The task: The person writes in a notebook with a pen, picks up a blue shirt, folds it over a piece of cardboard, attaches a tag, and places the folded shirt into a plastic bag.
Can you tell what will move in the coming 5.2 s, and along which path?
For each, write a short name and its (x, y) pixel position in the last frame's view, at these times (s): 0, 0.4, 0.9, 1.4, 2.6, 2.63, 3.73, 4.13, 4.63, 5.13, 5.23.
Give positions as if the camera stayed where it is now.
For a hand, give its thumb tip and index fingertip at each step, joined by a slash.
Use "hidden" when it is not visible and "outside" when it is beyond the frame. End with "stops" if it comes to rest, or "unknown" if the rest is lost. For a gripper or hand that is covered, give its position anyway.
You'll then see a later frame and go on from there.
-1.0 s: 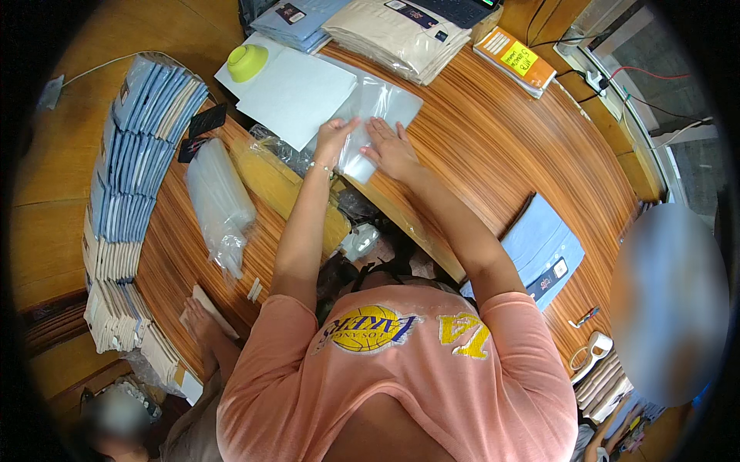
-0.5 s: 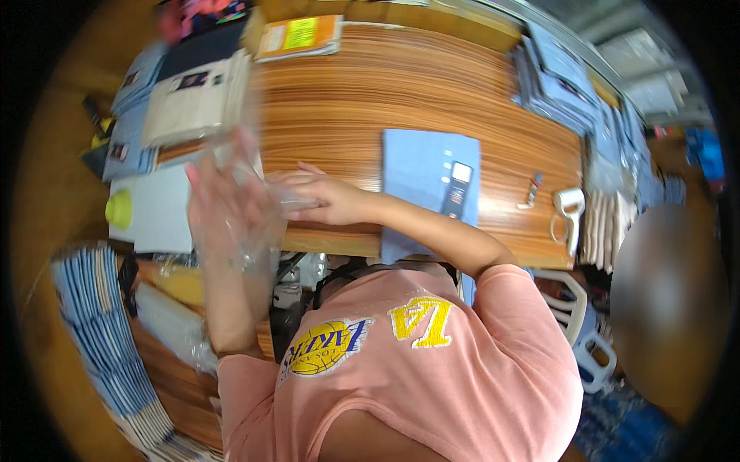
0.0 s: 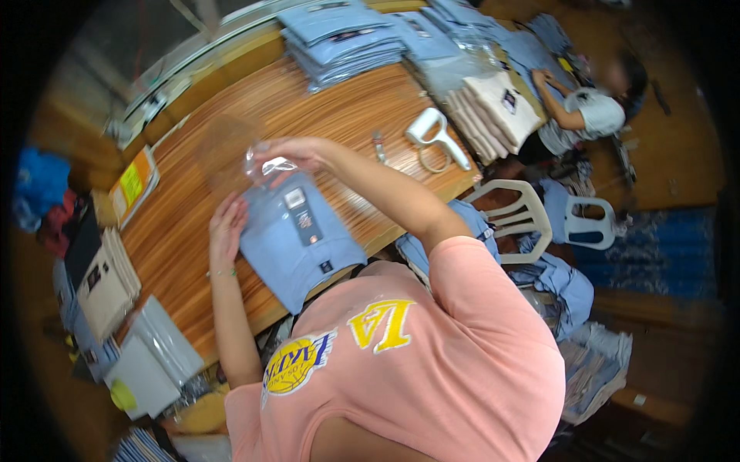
clear plastic bag: (235, 156) (225, 147) (225, 155) (224, 160) (251, 175) (253, 178) (292, 233) (293, 226) (260, 194) (255, 175) (260, 174)
folded blue shirt with tag: (295, 234) (295, 234) (295, 234) (295, 234) (295, 234) (295, 234) (289, 234) (287, 225) (254, 189) (252, 170) (256, 167)
left hand: (234, 201)/(236, 192) (210, 193)/(217, 184) (232, 201)/(229, 200) (223, 209)/(222, 205) (255, 248)/(249, 229) (258, 251)/(251, 234) (289, 298)/(288, 301) (283, 288)/(280, 285) (299, 243)/(287, 210) (250, 194)/(248, 192) (263, 199)/(265, 195)
right hand: (258, 159)/(255, 165) (273, 142)/(269, 145) (286, 160)/(290, 162) (290, 164)/(293, 163) (316, 192)/(309, 189) (319, 196)/(312, 193) (360, 246)/(366, 248) (353, 238)/(354, 239) (314, 212)/(308, 205) (301, 184)/(306, 163) (301, 183)/(308, 159)

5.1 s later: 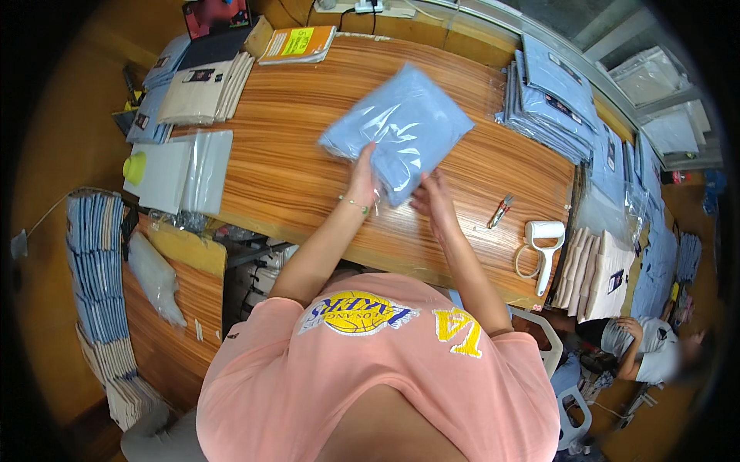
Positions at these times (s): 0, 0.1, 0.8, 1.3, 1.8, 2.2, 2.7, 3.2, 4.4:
clear plastic bag: (397, 134) (401, 137) (405, 136) (404, 138) (406, 136) (391, 140) (380, 149) (383, 141) (389, 137)
folded blue shirt with tag: (399, 129) (403, 130) (404, 126) (402, 126) (405, 127) (393, 136) (387, 143) (389, 131) (388, 127)
left hand: (379, 143)/(379, 140) (385, 156)/(388, 155) (383, 200)/(389, 186) (388, 194)/(395, 178) (396, 194)/(402, 173) (382, 168)/(370, 156) (363, 168)/(353, 169) (366, 180)/(361, 172) (385, 208)/(383, 178)
right hand: (422, 176)/(440, 165) (423, 175)/(444, 163) (407, 188)/(403, 174) (412, 180)/(411, 161) (417, 178)/(412, 159) (386, 170)/(388, 158) unknown

